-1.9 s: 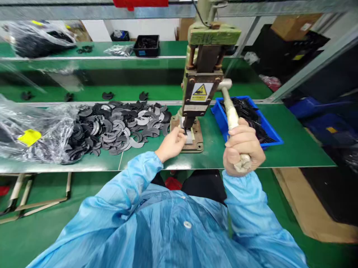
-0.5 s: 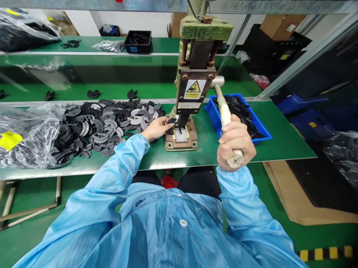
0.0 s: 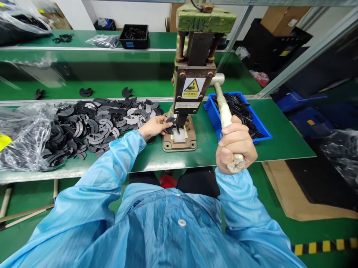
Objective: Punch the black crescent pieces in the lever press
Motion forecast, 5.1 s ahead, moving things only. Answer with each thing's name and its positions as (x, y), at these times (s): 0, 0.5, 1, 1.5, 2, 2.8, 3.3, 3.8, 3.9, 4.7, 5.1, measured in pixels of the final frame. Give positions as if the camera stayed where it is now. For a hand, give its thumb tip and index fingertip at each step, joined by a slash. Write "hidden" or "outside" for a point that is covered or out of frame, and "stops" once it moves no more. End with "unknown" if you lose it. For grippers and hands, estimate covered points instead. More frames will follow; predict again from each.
tape-wrapped press lever: (225, 114) (225, 115) (226, 115) (309, 51) stops
black crescent piece: (178, 130) (178, 130) (178, 130) (169, 134) (177, 155) (175, 157) (172, 155) (177, 153) (176, 152) (162, 90) (156, 91)
black crescent piece: (170, 124) (170, 123) (170, 126) (149, 143) (158, 160) (163, 161) (169, 165) (174, 160) (173, 160) (159, 88) (155, 90)
left hand: (176, 125)/(169, 126) (175, 126)/(168, 127) (177, 126)/(172, 128) (167, 131)/(160, 137) (176, 151)/(168, 155) (172, 146)/(165, 147) (173, 148)/(164, 156) (177, 147)/(168, 154) (177, 146)/(167, 152) (159, 93)/(156, 93) (151, 92)/(151, 97)
right hand: (222, 150)/(223, 152) (224, 150)/(224, 153) (225, 147)/(226, 150) (198, 128)/(208, 114) (171, 158)/(176, 151) (179, 158)/(177, 154) (179, 159)/(176, 154) (180, 157)/(178, 154) (181, 157)/(179, 154) (207, 147)/(205, 144) (208, 148)/(202, 146)

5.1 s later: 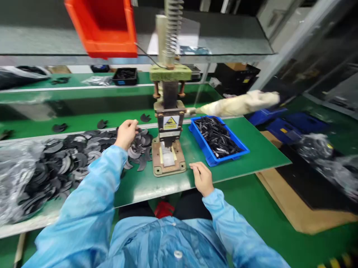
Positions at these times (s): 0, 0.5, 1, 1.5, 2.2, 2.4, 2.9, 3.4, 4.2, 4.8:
tape-wrapped press lever: (235, 105) (235, 105) (235, 105) (235, 105) (217, 126) (211, 133) (196, 144) stops
thin black plastic strip: hidden hidden (221, 140) (170, 190) (161, 149) (164, 149) stops
black crescent piece: hidden hidden hidden hidden hidden hidden hidden (138, 164) (139, 166) (158, 151)
left hand: (136, 122)/(137, 125) (150, 179)/(150, 186) (152, 179)/(151, 186) (167, 196)/(170, 190) (156, 153)/(159, 151) (157, 154)/(162, 152) (141, 150)/(145, 146) (144, 169)/(135, 168) (142, 166)/(143, 165) (161, 148)/(155, 151)
right hand: (193, 167)/(188, 166) (224, 149)/(221, 142) (221, 142)/(217, 139) (172, 192)/(168, 177) unknown

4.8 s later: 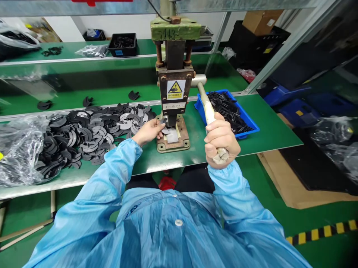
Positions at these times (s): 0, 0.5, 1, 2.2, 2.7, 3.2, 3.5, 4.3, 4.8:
black crescent piece: hidden hidden hidden (125, 152) (133, 152) (142, 147) (144, 146) (155, 135) (161, 125)
left hand: (167, 124)/(161, 128) (169, 126)/(165, 127) (172, 128)/(167, 127) (121, 158)/(124, 152) (135, 156)/(126, 148) (145, 151)/(140, 141) (145, 152)/(145, 142) (156, 138)/(153, 137) (164, 125)/(161, 127)

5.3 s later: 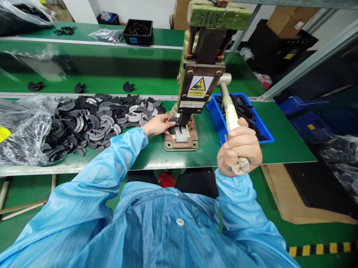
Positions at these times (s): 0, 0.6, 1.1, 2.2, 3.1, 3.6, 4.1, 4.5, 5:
tape-wrapped press lever: (231, 117) (231, 116) (309, 57) stops
thin black plastic strip: hidden hidden (170, 135) (176, 157) (183, 146) (169, 121) (158, 101) (151, 88) (151, 88)
black crescent piece: (180, 129) (180, 129) (173, 134) (174, 152) (181, 140) (168, 117) (158, 100) (151, 88) (151, 88)
black crescent piece: (172, 124) (172, 124) (160, 136) (171, 158) (175, 144) (164, 119) (156, 100) (150, 87) (150, 87)
left hand: (176, 124)/(171, 125) (178, 125)/(171, 124) (170, 131)/(162, 135) (176, 154)/(165, 159) (176, 142)/(167, 145) unknown
right hand: (229, 151)/(228, 153) (231, 151)/(230, 153) (200, 132)/(206, 121) (178, 161)/(175, 158) (190, 153)/(189, 145) (206, 147)/(205, 143) (208, 150)/(202, 147) (254, 137)/(251, 135) (251, 131)/(253, 131)

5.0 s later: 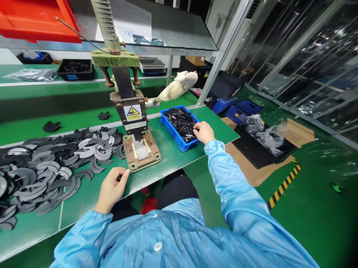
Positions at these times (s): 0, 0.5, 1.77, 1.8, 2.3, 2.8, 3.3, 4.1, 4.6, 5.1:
tape-wrapped press lever: (175, 89) (175, 89) (175, 89) (175, 89) (175, 89) (168, 98) (160, 111) (162, 125) stops
thin black plastic strip: (195, 130) (175, 149) (141, 181) (141, 181) (139, 176) (135, 142) (138, 142) stops
black crescent piece: hidden hidden hidden hidden hidden hidden hidden (98, 146) (108, 148) (119, 151)
left hand: (129, 171)/(128, 175) (133, 173)/(133, 171) (139, 187)/(139, 182) (139, 187)/(139, 182) (133, 180)/(135, 177) (129, 145)/(133, 143) (133, 147)/(138, 144) (98, 156)/(105, 147) (104, 156)/(108, 150) (123, 150)/(118, 153)
right hand: (193, 129)/(195, 129) (170, 151)/(171, 148) (146, 182)/(143, 178) (146, 182)/(142, 178) (147, 176)/(144, 170) unknown

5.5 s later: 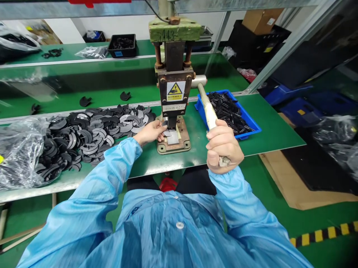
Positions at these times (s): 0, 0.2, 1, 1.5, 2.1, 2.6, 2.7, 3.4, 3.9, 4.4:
tape-wrapped press lever: (211, 115) (211, 115) (210, 115) (210, 115) (209, 114) (210, 114) (210, 114) (210, 114) (210, 114) (263, 49)
thin black plastic strip: (171, 129) (171, 129) hidden hidden hidden hidden hidden hidden hidden (163, 134)
black crescent piece: hidden hidden (149, 132) (151, 131) (150, 130) (162, 126) (162, 126) (163, 127) (163, 128) (155, 133)
left hand: (170, 126)/(163, 128) (172, 127)/(166, 126) (149, 133)/(146, 128) (154, 134)/(149, 129) (151, 132)/(147, 132) (165, 127)/(160, 130) (166, 126)/(161, 129) (167, 127)/(160, 130) (168, 128)/(161, 131) (162, 130)/(154, 135)

